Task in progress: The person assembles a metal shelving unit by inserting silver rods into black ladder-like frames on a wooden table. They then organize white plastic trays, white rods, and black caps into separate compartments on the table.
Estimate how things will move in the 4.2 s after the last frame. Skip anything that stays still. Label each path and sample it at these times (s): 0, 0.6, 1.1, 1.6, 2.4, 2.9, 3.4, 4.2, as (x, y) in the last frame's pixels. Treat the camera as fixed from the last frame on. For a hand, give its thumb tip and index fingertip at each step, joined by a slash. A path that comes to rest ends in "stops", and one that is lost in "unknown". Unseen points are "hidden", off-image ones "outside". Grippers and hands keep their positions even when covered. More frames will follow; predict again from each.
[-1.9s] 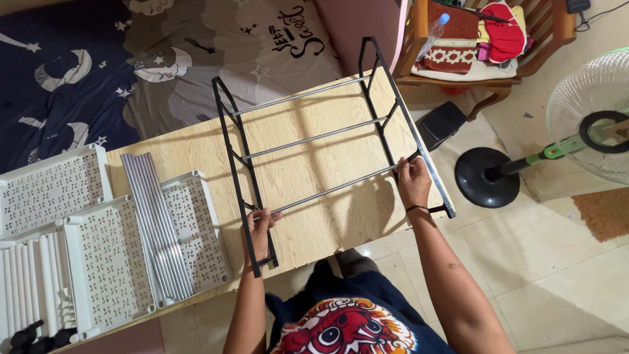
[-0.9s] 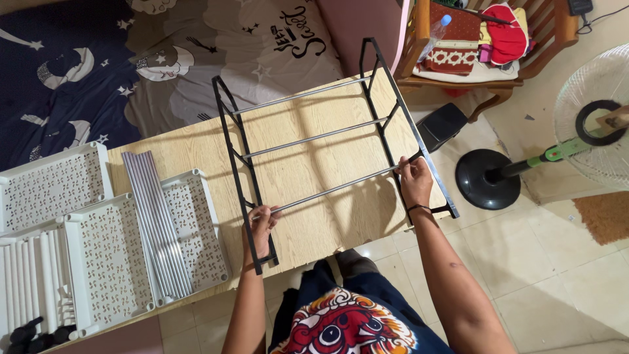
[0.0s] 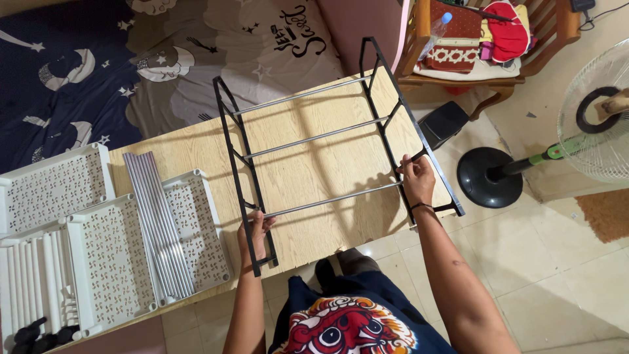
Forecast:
silver metal rod: (334, 199) (335, 207) (336, 204) (336, 138) (173, 200) (187, 219) (193, 220) (189, 232)
black ladder-like frame: (404, 132) (397, 154) stops
left hand: (259, 213)/(263, 216) (254, 219)/(259, 223) (250, 228)/(256, 229) (211, 254)/(217, 247) (182, 253)/(174, 245) (197, 266)/(185, 258) stops
right hand: (405, 155)/(405, 165) (416, 177)/(419, 169) (389, 181)/(393, 176) (376, 76)/(384, 60) (157, 127)/(149, 117) (170, 161)/(166, 146) (184, 167)/(182, 148) (168, 181)/(166, 173)

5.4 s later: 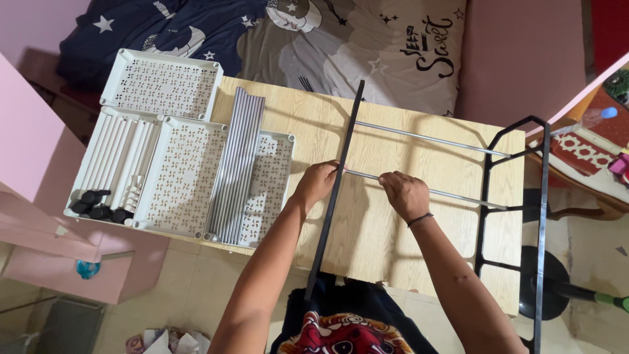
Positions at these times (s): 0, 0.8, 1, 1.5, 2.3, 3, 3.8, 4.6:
black ladder-like frame: (336, 189) (332, 190) (333, 190) (333, 192) (332, 193) (331, 194) (324, 185) (328, 180)
left hand: (341, 169)/(344, 166) (339, 172)/(342, 169) (339, 172)/(342, 168) (339, 173)/(343, 170) (339, 174)/(342, 171) (339, 175)/(342, 171) (332, 169)/(333, 163) (303, 163)/(305, 155)
right hand: (381, 178)/(384, 182) (380, 180)/(384, 180) (380, 180)/(385, 181) (378, 181)/(383, 182) (369, 182)/(373, 181) (368, 182)/(371, 181) (376, 180)/(381, 180) (369, 185)/(371, 181)

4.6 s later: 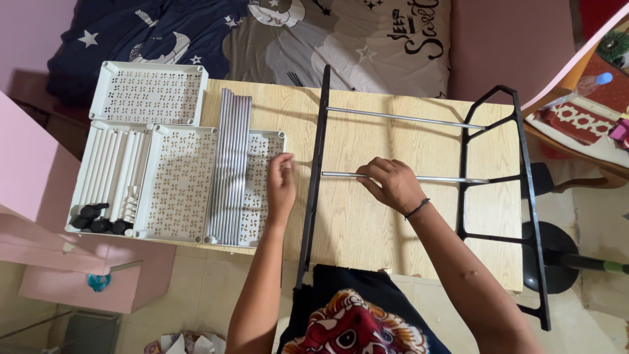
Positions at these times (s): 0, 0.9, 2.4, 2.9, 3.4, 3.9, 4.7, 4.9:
silver metal rod: (405, 178) (412, 182) (412, 182) (412, 183) (411, 183) (414, 172) (350, 120) (294, 117)
black ladder-like frame: (496, 206) (496, 206) (506, 200) (504, 198) (503, 197) (501, 196) (456, 190) (456, 190)
left hand: (294, 162)/(294, 154) (342, 187)/(340, 182) (355, 193)/(348, 192) (355, 189)/(344, 193) (355, 193)/(347, 195) (334, 190)/(327, 194) (286, 213)/(281, 215) (262, 225)/(247, 208)
right hand: (359, 178)/(361, 174) (463, 191)/(471, 191) (496, 169)/(494, 178) (495, 169)/(494, 178) (495, 169)/(493, 177) (479, 175)/(501, 162) (370, 85)/(379, 74) (305, 81)/(310, 64)

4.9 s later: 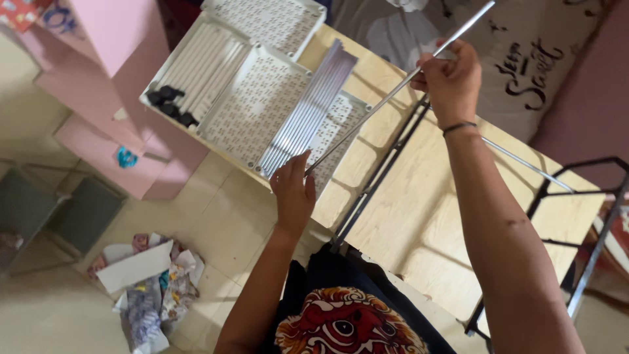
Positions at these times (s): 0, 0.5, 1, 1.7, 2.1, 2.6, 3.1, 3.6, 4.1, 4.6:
silver metal rod: (398, 88) (342, 104) (333, 115) (329, 122) (326, 123) hidden hidden hidden hidden hidden
black ladder-like frame: (550, 261) (550, 261) (550, 261) (550, 261) (550, 261) (550, 261) (550, 261) (550, 261) (550, 261) (589, 238)
left hand: (312, 175)/(307, 153) (328, 180)/(309, 161) (327, 180)/(306, 163) (328, 184)/(306, 166) (328, 185)/(306, 167) (332, 174)/(321, 156) (395, 114)/(402, 98) (411, 106)/(416, 99) (410, 105)/(416, 100) (420, 112)/(418, 108)
right hand: (427, 58)/(440, 44) (360, 71)/(370, 63) (349, 85)/(359, 79) (348, 97)/(360, 84) (341, 100)/(346, 95) (378, 98)/(378, 82) (469, 138)/(479, 122) (463, 136)/(465, 133) (462, 132)/(464, 135) (456, 128)/(458, 128)

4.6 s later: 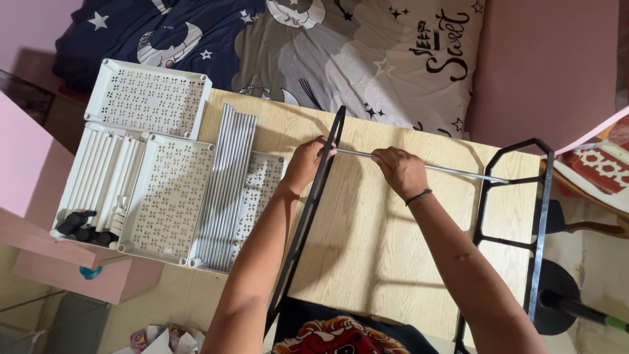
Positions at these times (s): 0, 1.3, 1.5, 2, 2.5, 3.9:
black ladder-like frame: (505, 264) (506, 266) (512, 265) (514, 261) (511, 266) (520, 260)
right hand: (373, 157)/(376, 155) (371, 156)/(378, 159) (370, 155)/(377, 158) (372, 156)/(378, 156) (370, 158)/(373, 159) (359, 158)/(361, 157)

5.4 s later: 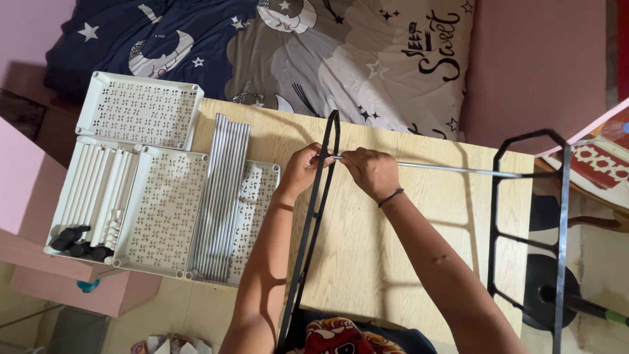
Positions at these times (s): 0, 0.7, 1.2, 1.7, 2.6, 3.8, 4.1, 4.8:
silver metal rod: (425, 166) (424, 173) (420, 178) (417, 171) (435, 175) (408, 175) (381, 179) (373, 196)
black ladder-like frame: (312, 228) (310, 233) (310, 234) (311, 236) (307, 230) (326, 219) stops
black ladder-like frame: (526, 262) (518, 269) (511, 274) (511, 260) (537, 275) (506, 276) (487, 266) (476, 240)
left hand: (333, 159)/(332, 158) (332, 165)/(333, 162) (331, 167)/(331, 166) (325, 169)/(329, 161) (314, 155)/(320, 147) (320, 164)/(323, 158) (300, 180)/(300, 177) (296, 214)/(293, 213)
right hand: (342, 161)/(345, 158) (343, 165)/(345, 163) (340, 168)/(343, 166) (336, 171)/(333, 164) (351, 162)/(353, 161) (340, 176)/(339, 153) (429, 182)/(441, 189) (457, 174)/(455, 173)

